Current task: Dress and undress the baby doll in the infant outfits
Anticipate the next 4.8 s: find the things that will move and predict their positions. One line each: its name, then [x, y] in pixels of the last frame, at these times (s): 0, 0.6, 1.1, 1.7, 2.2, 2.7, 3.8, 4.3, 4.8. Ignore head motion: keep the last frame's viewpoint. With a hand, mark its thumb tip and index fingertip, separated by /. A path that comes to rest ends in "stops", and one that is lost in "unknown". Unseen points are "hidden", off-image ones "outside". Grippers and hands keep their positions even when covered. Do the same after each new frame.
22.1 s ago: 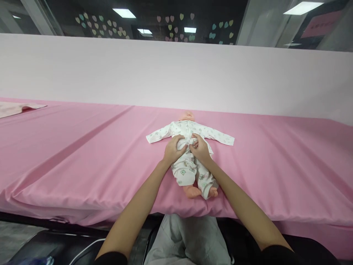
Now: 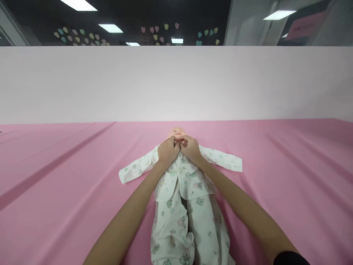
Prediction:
white printed baby shirt: [180, 168] [182, 168] [182, 168] [180, 169] [181, 169] [181, 171] [180, 173] [184, 164] [183, 159]
left hand: [176, 142]/[177, 143] [178, 142]/[178, 143] [179, 140]/[181, 142] [177, 154]/[182, 144] [179, 150]/[180, 137] [180, 162]/[186, 156] [177, 170]/[184, 158] [182, 160]/[177, 156] [166, 163]/[167, 148]
right hand: [182, 143]/[176, 141] [184, 143]/[180, 142] [185, 141]/[181, 134] [185, 154]/[183, 156] [183, 155]/[186, 158] [188, 168]/[193, 170] [181, 178]/[186, 174] [199, 160]/[208, 159] [190, 164]/[185, 149]

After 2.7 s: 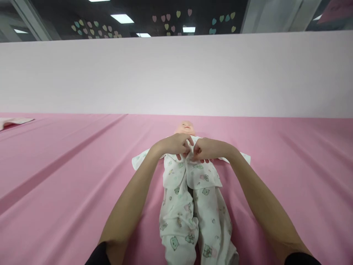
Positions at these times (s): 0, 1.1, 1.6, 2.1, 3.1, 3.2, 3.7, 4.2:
white printed baby shirt: [188, 163] [187, 164] [192, 157] [191, 152] [192, 180] stops
white printed baby pants: [194, 218] [194, 218] [194, 218] [194, 218] [201, 248] [203, 248] outside outside
left hand: [187, 155]/[193, 150] [185, 162]/[191, 151] [189, 153]/[185, 149] [174, 154]/[175, 141] [197, 237]/[182, 220] [198, 238]/[183, 226] outside/[191, 248] outside
right hand: [195, 161]/[199, 163] [188, 169]/[193, 166] [206, 154]/[214, 154] [196, 158]/[192, 143] [204, 197]/[199, 188] [206, 200]/[202, 191] outside/[217, 219] outside

